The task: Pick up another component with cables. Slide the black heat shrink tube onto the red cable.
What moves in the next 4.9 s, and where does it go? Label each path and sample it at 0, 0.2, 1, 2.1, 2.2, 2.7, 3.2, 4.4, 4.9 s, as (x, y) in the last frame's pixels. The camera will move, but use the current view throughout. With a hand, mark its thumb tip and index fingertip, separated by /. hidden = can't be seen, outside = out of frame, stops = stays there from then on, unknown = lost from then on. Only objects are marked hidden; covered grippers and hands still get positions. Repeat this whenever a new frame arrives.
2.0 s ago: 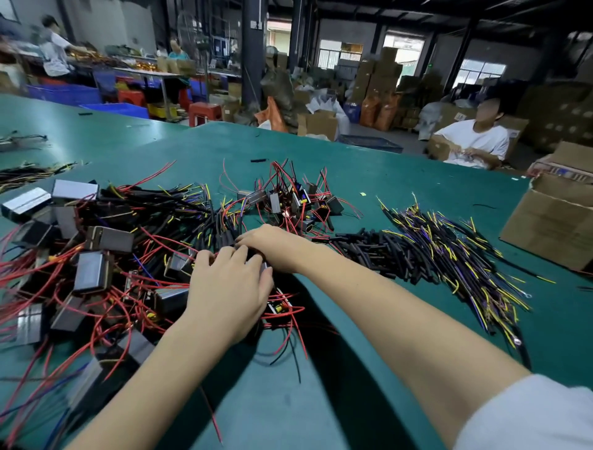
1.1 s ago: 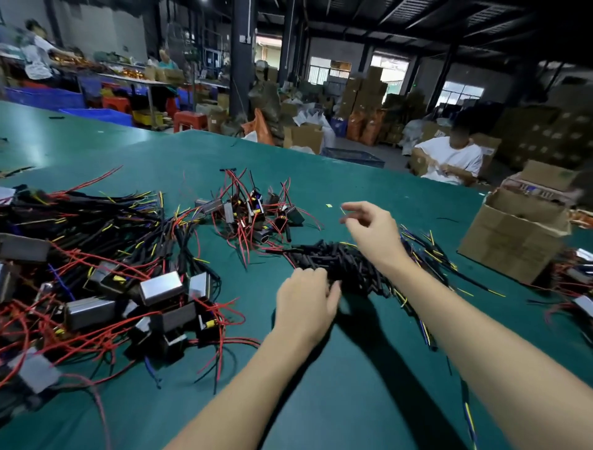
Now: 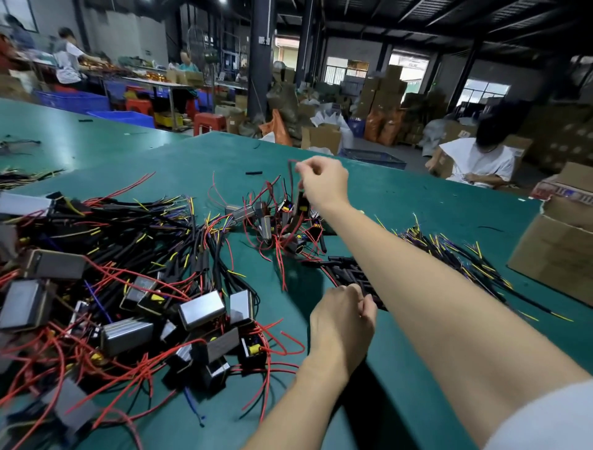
metal-cased components with red and black cables: (299, 210) (315, 182) (390, 331) (378, 355) (376, 360) (356, 347) (362, 356) (367, 365) (369, 364)
left hand: (363, 293)/(359, 305) (366, 283)/(353, 305) (388, 283)/(399, 285) (380, 282)/(387, 291) (381, 282)/(386, 291) (381, 292)/(390, 292) (401, 301)/(402, 304) (392, 291)/(391, 296) (385, 283)/(385, 294)
right hand: (300, 164)/(293, 173) (336, 142)/(327, 147) (410, 280)/(406, 284) (399, 297)/(390, 287) (400, 293)/(390, 285) (405, 296)/(399, 288) (410, 305)/(406, 304) (400, 301)/(400, 302) (403, 298)/(414, 301)

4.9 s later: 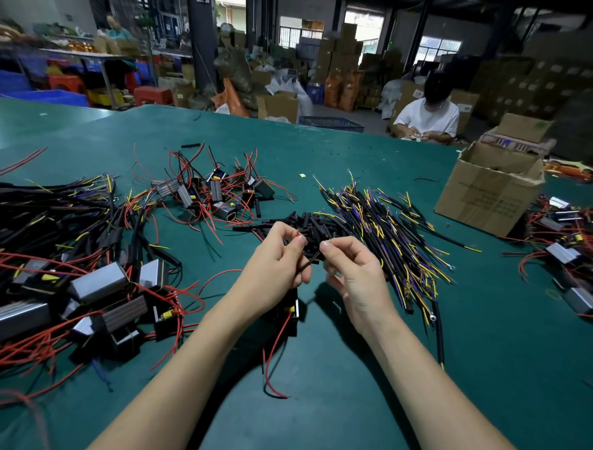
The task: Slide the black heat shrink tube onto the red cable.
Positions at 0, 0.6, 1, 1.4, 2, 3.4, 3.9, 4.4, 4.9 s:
metal-cased components with red and black cables: (288, 311) (285, 310) (274, 320) (268, 317) (266, 311) (264, 310) (265, 311) (264, 314) (270, 318)
short black heat shrink tube: hidden hidden hidden (323, 239) (322, 240) (317, 258) (317, 253) hidden hidden
black heat shrink tube: hidden hidden hidden hidden hidden hidden hidden (325, 251) (336, 234)
left hand: (300, 235)/(299, 245) (311, 253)/(315, 260) (312, 267)/(312, 277) (301, 254)/(305, 254) (300, 241)/(305, 246) (297, 265)/(299, 261) (293, 267)/(296, 266) (295, 252)/(295, 261) (296, 260)/(296, 257)
right hand: (319, 247)/(328, 248) (321, 254)/(311, 250) (324, 262)/(323, 266) (321, 235)/(325, 240) (330, 241)/(324, 238) (327, 250)/(319, 258) (329, 247)/(324, 249) (321, 248)/(322, 242) (330, 234)/(332, 229)

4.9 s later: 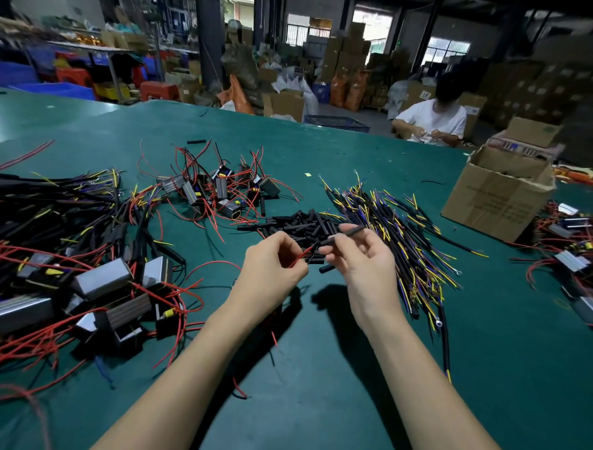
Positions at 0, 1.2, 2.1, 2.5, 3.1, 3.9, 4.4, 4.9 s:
metal-cased components with red and black cables: (273, 318) (274, 317) (274, 316) (280, 307) (280, 303) (277, 303) (281, 301) (273, 298)
black heat shrink tube: (342, 236) (343, 237) (335, 245) (336, 247) (323, 251) (309, 261) (303, 257) (290, 246)
left hand: (301, 260)/(301, 258) (315, 259)/(308, 262) (316, 259)/(312, 260) (307, 271)/(304, 271) (308, 264)/(305, 265) (301, 266)/(299, 269) (316, 266)/(312, 272) (307, 244)/(299, 252)
right hand: (336, 235)/(339, 230) (335, 233)/(335, 237) (326, 242)/(327, 251) (326, 246)/(328, 252) (316, 261)/(316, 255) (320, 249)/(320, 251) (318, 245)/(317, 247) (323, 250)/(328, 250)

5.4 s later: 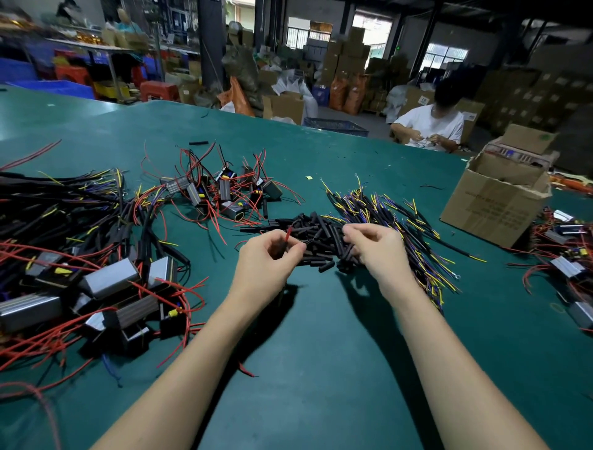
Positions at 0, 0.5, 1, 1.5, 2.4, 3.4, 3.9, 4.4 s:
metal-cased components with red and black cables: (265, 311) (278, 316) stops
black heat shrink tube: (281, 248) (291, 256) (289, 253) (295, 260) stops
black heat shrink tube: hidden (337, 241) (361, 243) (356, 249) (365, 249) (365, 245) (355, 251) (354, 251)
left hand: (301, 245)/(301, 255) (308, 244)/(304, 255) (309, 248)/(311, 259) (316, 254)/(321, 257) (321, 257)/(324, 261) (323, 259)/(327, 259) (327, 260)/(329, 261) (325, 259)/(313, 262)
right hand: (343, 231)/(341, 229) (345, 239)/(339, 240) (362, 238)/(365, 240) (336, 248)/(333, 247) (348, 238)/(339, 251) (368, 232)/(354, 240) (357, 237)/(344, 247) (356, 238)/(342, 246)

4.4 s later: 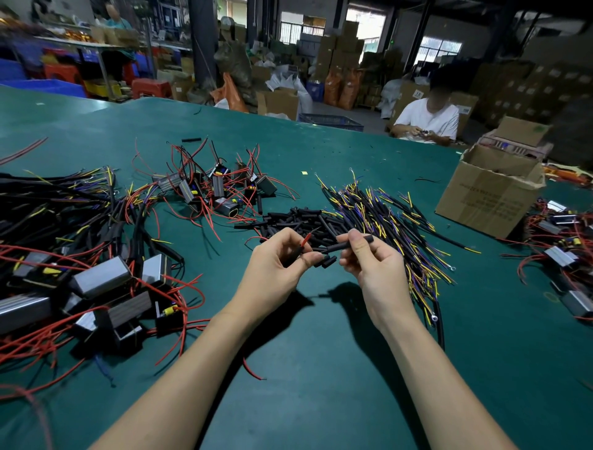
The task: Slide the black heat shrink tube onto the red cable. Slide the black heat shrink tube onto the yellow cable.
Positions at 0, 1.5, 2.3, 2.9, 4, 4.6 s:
metal-cased components with red and black cables: (272, 313) (284, 295) (272, 304) (286, 304) (276, 316) (274, 317)
black heat shrink tube: (293, 256) (293, 256) (302, 260) (307, 255) (292, 253) (291, 255)
black heat shrink tube: (349, 244) (313, 259) (313, 260) (313, 259) hidden hidden
black-sleeved yellow and purple cable: hidden hidden hidden hidden (403, 237) (379, 240)
left hand: (320, 253)/(308, 256) (310, 264)/(292, 263) (313, 265)/(309, 270) (321, 255)/(320, 263) (313, 244)/(316, 246) (314, 243)/(319, 249)
right hand: (350, 231)/(337, 240) (297, 266)/(290, 267) (325, 252)/(320, 252) (325, 248)/(320, 252) (402, 239)/(387, 238) (373, 240)/(376, 242)

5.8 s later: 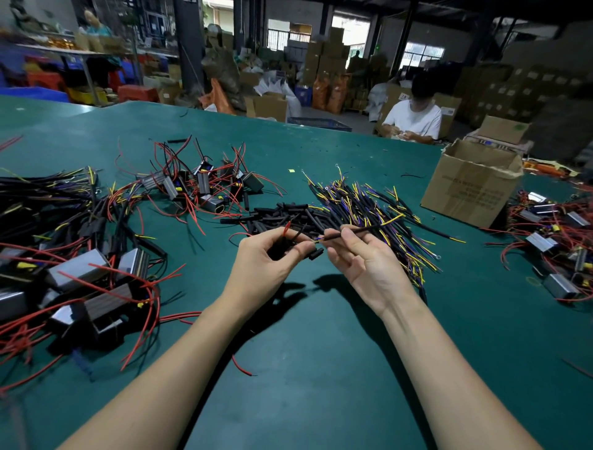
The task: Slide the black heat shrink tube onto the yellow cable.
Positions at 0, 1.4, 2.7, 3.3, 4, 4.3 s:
black-sleeved yellow and purple cable: (355, 231) (349, 236) (409, 204) hidden hidden hidden
black-sleeved yellow and purple cable: hidden hidden hidden hidden (387, 211) (390, 182)
left hand: (313, 244)/(312, 246) (303, 240)/(308, 244) (298, 238)/(301, 243) stops
right hand: (341, 229)/(343, 228) (328, 240)/(322, 233) (401, 207)/(392, 214) (390, 219)/(389, 224) (389, 205)/(386, 209) (400, 158)/(393, 165)

